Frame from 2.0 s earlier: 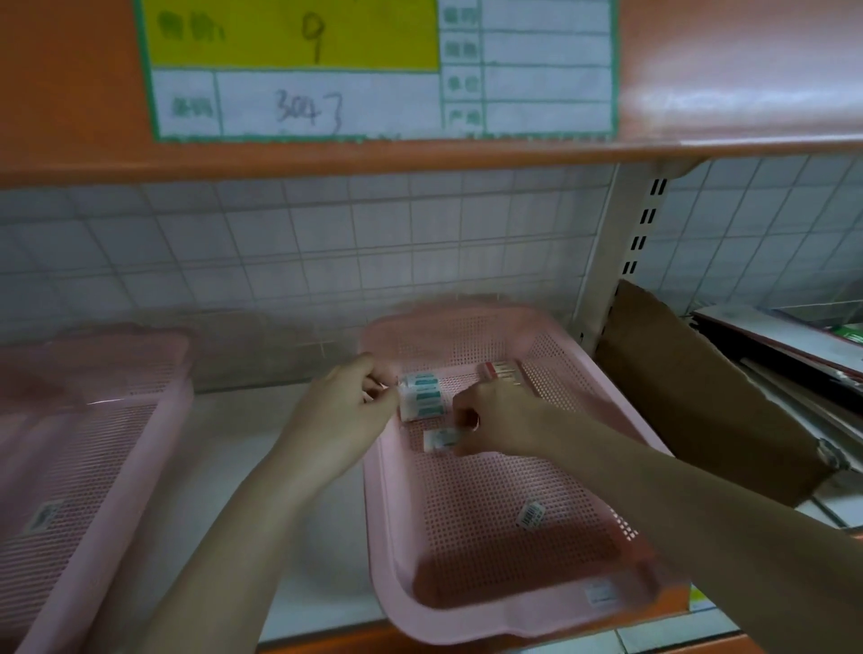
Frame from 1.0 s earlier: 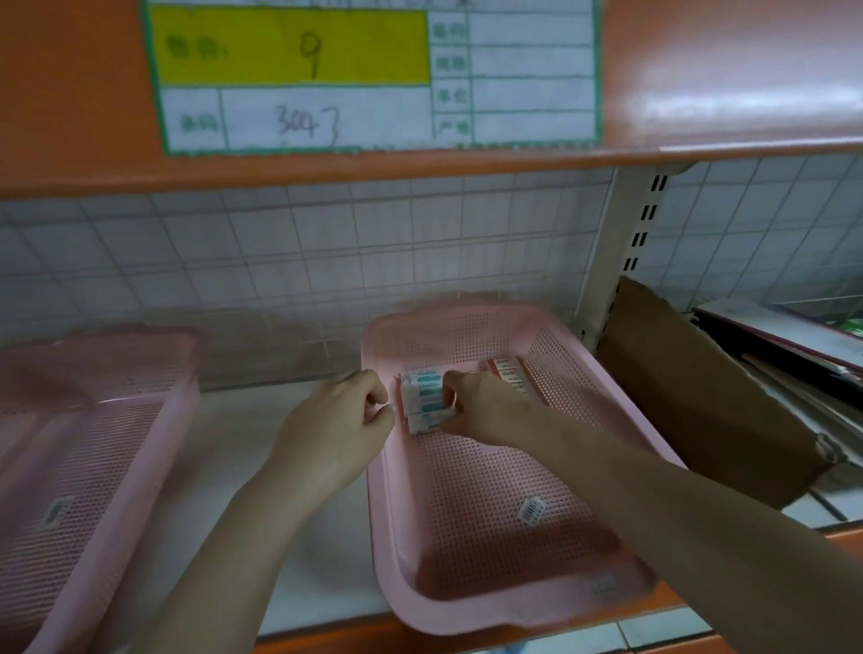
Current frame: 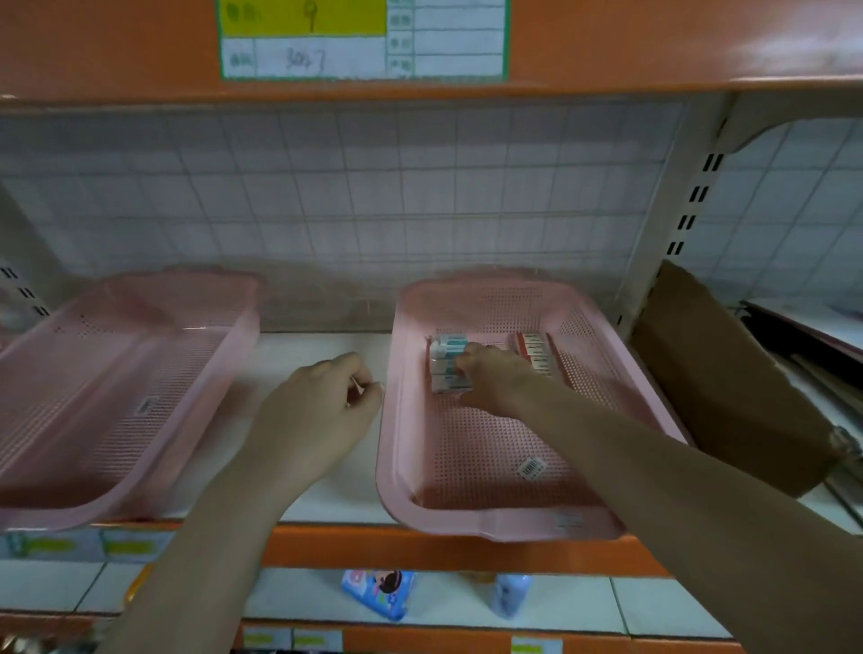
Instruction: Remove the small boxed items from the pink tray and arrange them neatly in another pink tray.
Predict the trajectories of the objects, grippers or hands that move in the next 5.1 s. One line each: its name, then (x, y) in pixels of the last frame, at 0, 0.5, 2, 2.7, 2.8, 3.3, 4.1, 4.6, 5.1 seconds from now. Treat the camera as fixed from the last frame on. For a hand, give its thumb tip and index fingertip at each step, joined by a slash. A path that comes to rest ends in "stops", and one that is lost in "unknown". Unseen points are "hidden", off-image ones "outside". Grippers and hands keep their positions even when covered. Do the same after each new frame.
left hand: (379, 377)/(375, 386) (390, 361)/(384, 375) (96, 406)/(85, 415) outside outside outside outside outside outside
right hand: (455, 396)/(458, 367) (463, 371)/(464, 370) (270, 390)/(281, 379) outside outside outside outside outside outside

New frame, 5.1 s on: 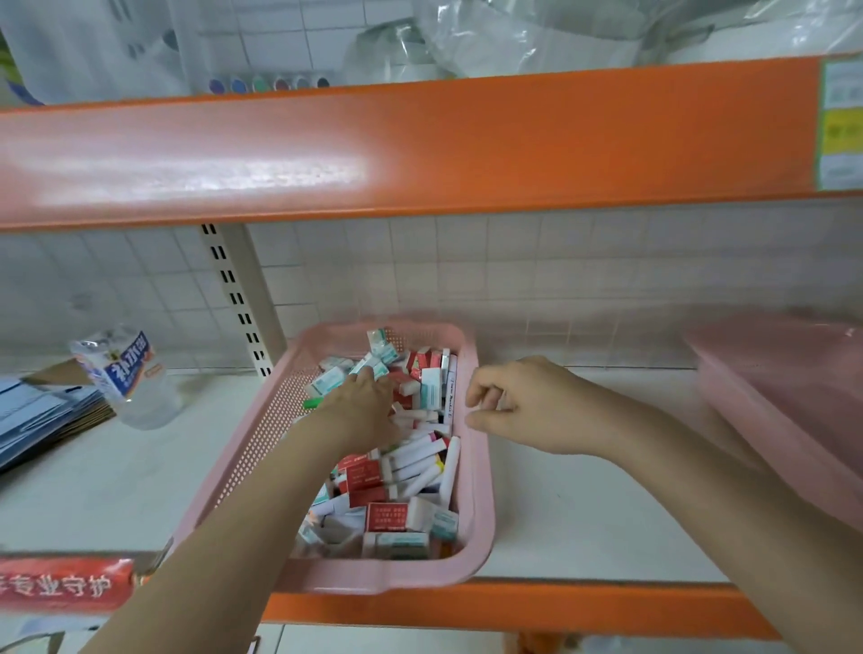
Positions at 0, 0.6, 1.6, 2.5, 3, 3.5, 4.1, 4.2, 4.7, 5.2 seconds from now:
small teal and white box: (430, 388) hidden hidden (491, 396) outside outside outside outside outside outside
small red and white box: hidden hidden (399, 416) (502, 400) outside outside outside outside outside outside
small red and white box: hidden hidden (337, 426) (401, 417) (688, 444) outside outside outside outside outside
left hand: (400, 422)/(388, 393) (351, 422)/(348, 412) (349, 428)/(338, 431) (420, 410)/(409, 411) (721, 442)/(710, 449) outside outside outside outside outside
right hand: (464, 414)/(464, 408) (382, 391)/(388, 358) (395, 427)/(395, 410) (477, 411)/(465, 386) outside/(831, 451) outside outside outside outside outside

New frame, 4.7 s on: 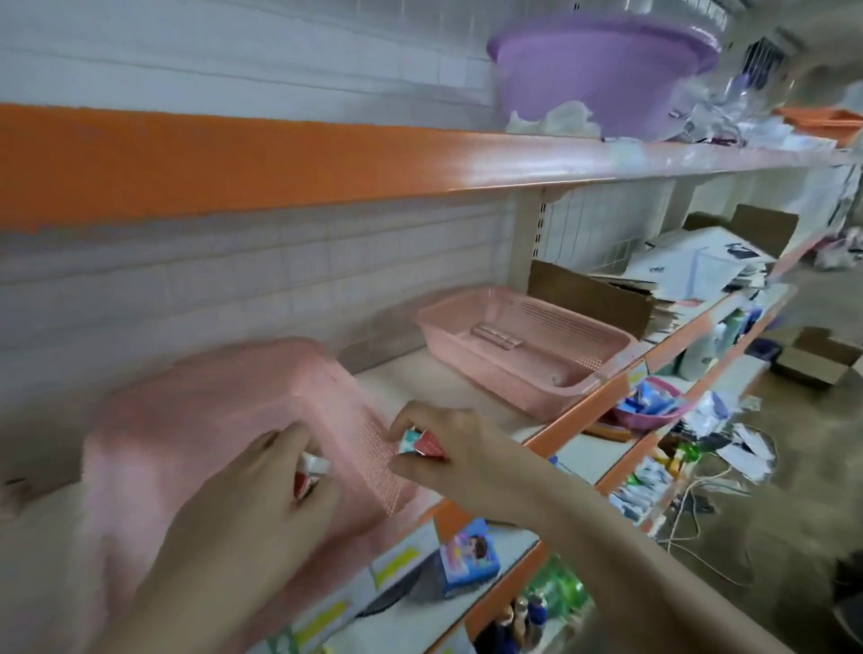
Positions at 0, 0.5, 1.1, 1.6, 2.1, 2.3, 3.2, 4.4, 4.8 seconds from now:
small teal and white box: (410, 441) (633, 342) (592, 305) (547, 330) (535, 347) (520, 346) (526, 338) hidden hidden
small red and white box: (429, 445) (594, 355) (563, 314) (520, 335) hidden hidden (510, 343) (542, 353) (537, 355)
small red and white box: (309, 473) (533, 395) (529, 331) (513, 332) (501, 345) (496, 349) (503, 338) (524, 331) (523, 331)
left hand: (336, 464)/(314, 470) (540, 385)/(535, 385) (538, 324)/(532, 325) (517, 330)/(518, 330) (505, 340)/(503, 341) (500, 343)/(496, 345) (507, 335)/(503, 336) (527, 329)/(526, 331) (526, 329)/(525, 331)
right hand: (392, 457)/(391, 437) (577, 373)/(570, 356) (544, 325)/(548, 321) (516, 346)/(512, 343) (515, 373)/(501, 365) (499, 370)/(489, 362) (508, 355)/(504, 347) (544, 354)/(542, 353) (536, 344)/(524, 353)

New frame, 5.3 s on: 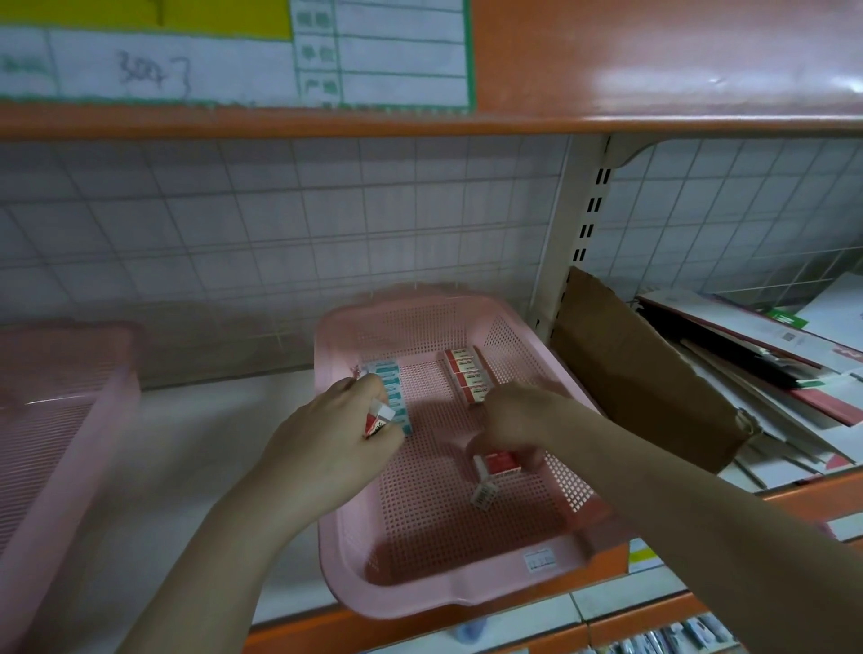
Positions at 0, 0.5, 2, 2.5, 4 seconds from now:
small red and white box: (378, 418) (379, 419) (403, 408) (424, 417) (487, 421)
left hand: (395, 413)/(381, 416) (396, 413)/(382, 414) (416, 410)/(408, 402) (458, 424)/(431, 410) (442, 443)/(417, 428)
right hand: (466, 450)/(494, 434) (491, 417)/(474, 392) (457, 401)/(457, 395) (431, 403)/(438, 400) (478, 409)/(472, 400)

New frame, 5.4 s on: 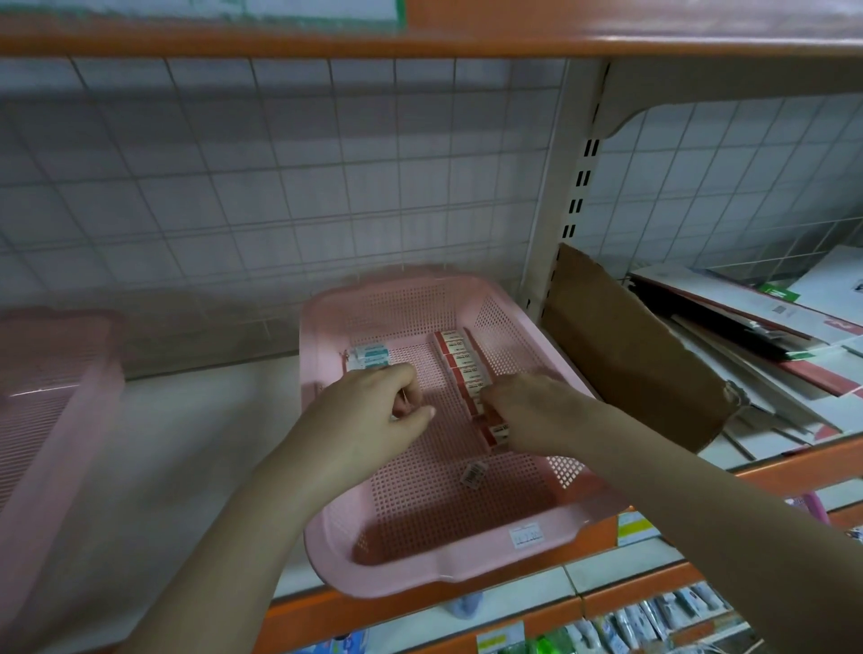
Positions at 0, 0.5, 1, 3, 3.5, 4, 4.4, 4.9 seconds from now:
left hand: (437, 403)/(421, 407) (430, 407)/(415, 412) (323, 412)/(310, 427) unknown
right hand: (495, 424)/(487, 404) (491, 410)/(487, 401) (411, 407)/(419, 392) unknown

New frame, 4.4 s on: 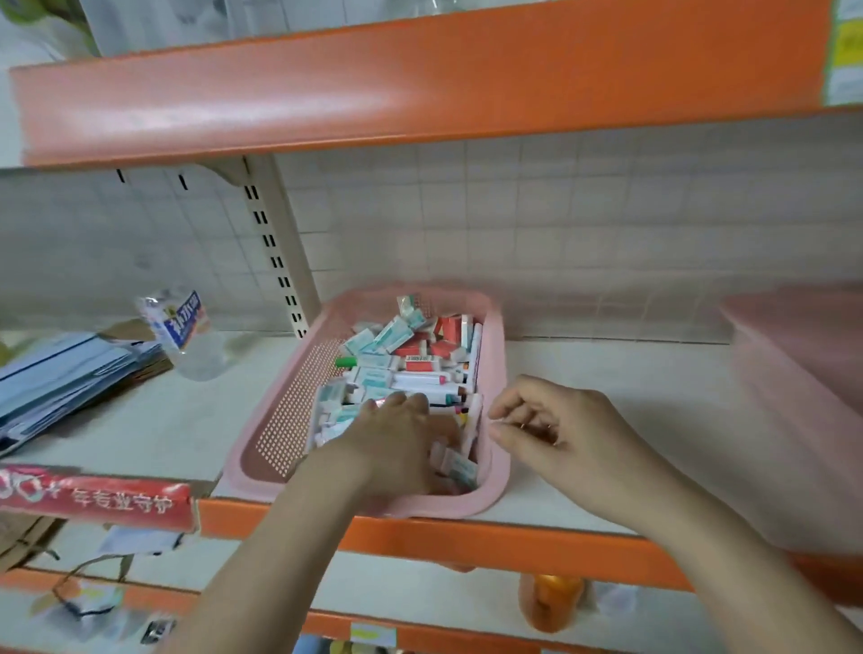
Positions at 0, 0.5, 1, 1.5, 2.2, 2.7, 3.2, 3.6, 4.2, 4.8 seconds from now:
small teal and white box: (454, 465) (440, 456) (392, 403) (392, 389) (394, 375) (375, 381) (372, 381) (370, 376) (665, 358) outside
small red and white box: hidden hidden hidden hidden hidden hidden hidden hidden (637, 410) outside
small red and white box: hidden hidden hidden hidden (401, 420) (426, 457) (432, 459) (552, 452) outside outside
small teal and white box: hidden hidden (422, 482) (422, 482) (422, 482) (422, 482) (411, 476) (412, 405) (854, 416) outside
left hand: (462, 478)/(463, 431) (440, 460)/(433, 455) (396, 394)/(384, 413) (384, 377)/(386, 395) (394, 373)/(393, 396) (376, 374)/(375, 404) (376, 372)/(379, 383) (368, 362)/(371, 381) (662, 342)/(654, 384) outside
right hand: (484, 428)/(488, 428) (472, 433)/(476, 434) (439, 429)/(443, 428) (360, 464)/(382, 433) (378, 436)/(391, 412) (435, 460)/(398, 454) (429, 471)/(419, 472) (413, 404)/(410, 402) (791, 398)/(808, 422) outside

